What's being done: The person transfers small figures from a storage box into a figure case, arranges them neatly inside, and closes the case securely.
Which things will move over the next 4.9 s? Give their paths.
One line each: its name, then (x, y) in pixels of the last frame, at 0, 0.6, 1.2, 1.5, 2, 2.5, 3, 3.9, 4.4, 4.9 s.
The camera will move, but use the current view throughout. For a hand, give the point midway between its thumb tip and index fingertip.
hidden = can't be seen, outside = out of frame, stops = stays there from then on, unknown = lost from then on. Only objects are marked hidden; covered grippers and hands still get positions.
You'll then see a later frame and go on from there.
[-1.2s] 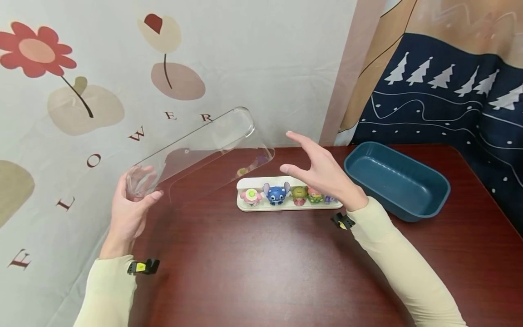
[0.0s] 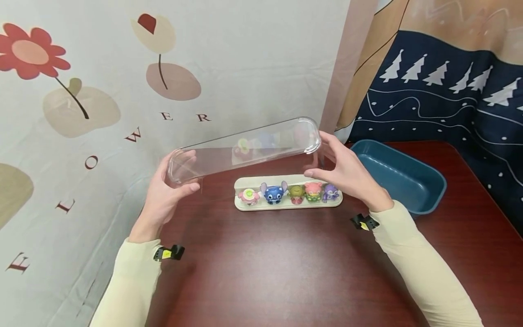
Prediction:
clear plastic figure case cover: (245, 157) (282, 159) (289, 163) (290, 166) (290, 167) (289, 168) (288, 169) (289, 174) stops
left hand: (184, 167) (219, 157) (232, 162) (234, 162) (235, 161) (235, 160) (234, 160) (236, 168) (236, 173) (236, 176)
right hand: (302, 153) (334, 155) (339, 163) (337, 169) (335, 174) (334, 175) (331, 176) stops

